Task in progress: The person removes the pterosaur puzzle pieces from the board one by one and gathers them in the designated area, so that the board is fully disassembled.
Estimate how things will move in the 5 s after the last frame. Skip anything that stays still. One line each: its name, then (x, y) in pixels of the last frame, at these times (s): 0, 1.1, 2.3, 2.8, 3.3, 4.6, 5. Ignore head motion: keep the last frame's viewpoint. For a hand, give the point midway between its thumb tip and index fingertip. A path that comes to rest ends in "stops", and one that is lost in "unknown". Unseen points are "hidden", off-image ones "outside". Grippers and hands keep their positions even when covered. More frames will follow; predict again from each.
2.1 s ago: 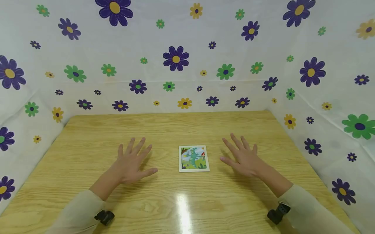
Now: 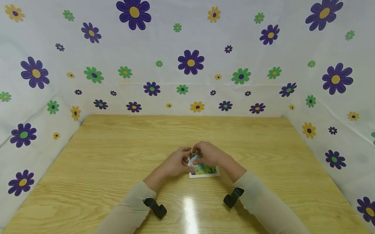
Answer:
puzzle piece with brown tree corner: (194, 155) (194, 155) (215, 149) (221, 152) (221, 155) hidden hidden
right hand: (194, 157) (194, 154) (213, 148) (221, 150) (217, 149) (202, 152) (203, 152)

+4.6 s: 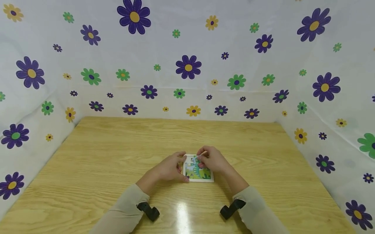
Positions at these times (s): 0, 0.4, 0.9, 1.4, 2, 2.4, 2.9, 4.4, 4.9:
puzzle piece with teal and white pattern: (197, 159) (197, 159) (197, 159) (208, 156) (224, 155) (227, 156) (227, 158) hidden hidden
right hand: (198, 155) (199, 155) (198, 155) (212, 153) (225, 154) (227, 155) (227, 154) (201, 160) (202, 157)

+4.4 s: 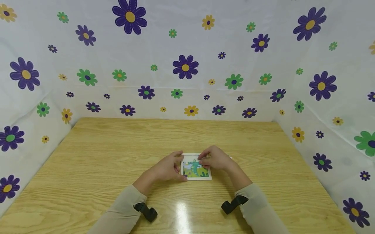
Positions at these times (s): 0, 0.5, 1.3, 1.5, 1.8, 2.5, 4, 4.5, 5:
puzzle piece with pale sky corner: (203, 158) (203, 156) (210, 155) (216, 154) (221, 152) (237, 155) hidden hidden (239, 156)
right hand: (199, 161) (200, 157) (212, 153) (217, 152) (222, 151) (236, 153) (219, 148) (208, 152) (195, 158)

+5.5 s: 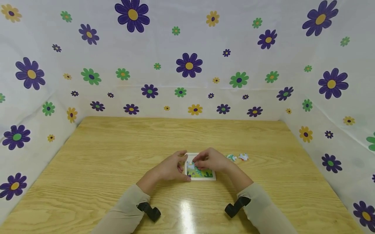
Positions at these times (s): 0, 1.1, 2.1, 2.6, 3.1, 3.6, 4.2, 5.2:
puzzle piece with light blue scenery: (191, 166) (192, 166) (191, 166) (191, 163) (200, 161) (214, 164) (219, 167) (218, 167)
right hand: (195, 161) (195, 162) (194, 162) (194, 158) (202, 158) (217, 161) stops

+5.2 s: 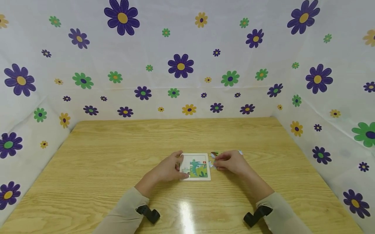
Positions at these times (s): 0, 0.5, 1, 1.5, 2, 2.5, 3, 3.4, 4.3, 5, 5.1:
puzzle piece with teal pterosaur body: (195, 166) (195, 166) (194, 166) (195, 166) (197, 166) (199, 164) (204, 163) (215, 163) (227, 163) stops
left hand: (187, 164) (187, 164) (188, 163) (188, 164) (188, 164) (190, 168) (190, 168) (188, 172) (190, 167) stops
right hand: (214, 160) (204, 161) (195, 162) (195, 162) (198, 162) (198, 160) (207, 160) (217, 160) (226, 160) stops

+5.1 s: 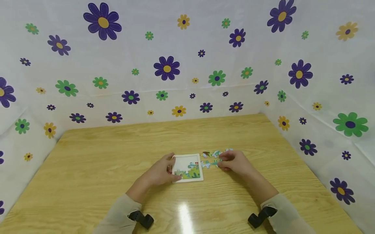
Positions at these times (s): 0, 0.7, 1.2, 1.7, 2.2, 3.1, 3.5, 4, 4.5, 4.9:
puzzle piece with teal wing and red spot: (195, 166) (195, 166) (194, 166) (195, 165) (204, 162) (228, 158) (230, 160) (229, 160) (227, 162) hidden
left hand: (180, 167) (181, 166) (180, 166) (181, 166) (180, 167) (180, 171) (180, 168) (179, 168) (179, 175) (178, 176)
right hand: (218, 159) (198, 162) (197, 164) (198, 163) (206, 158) (228, 156) (230, 158) (230, 158) (223, 155) (208, 159)

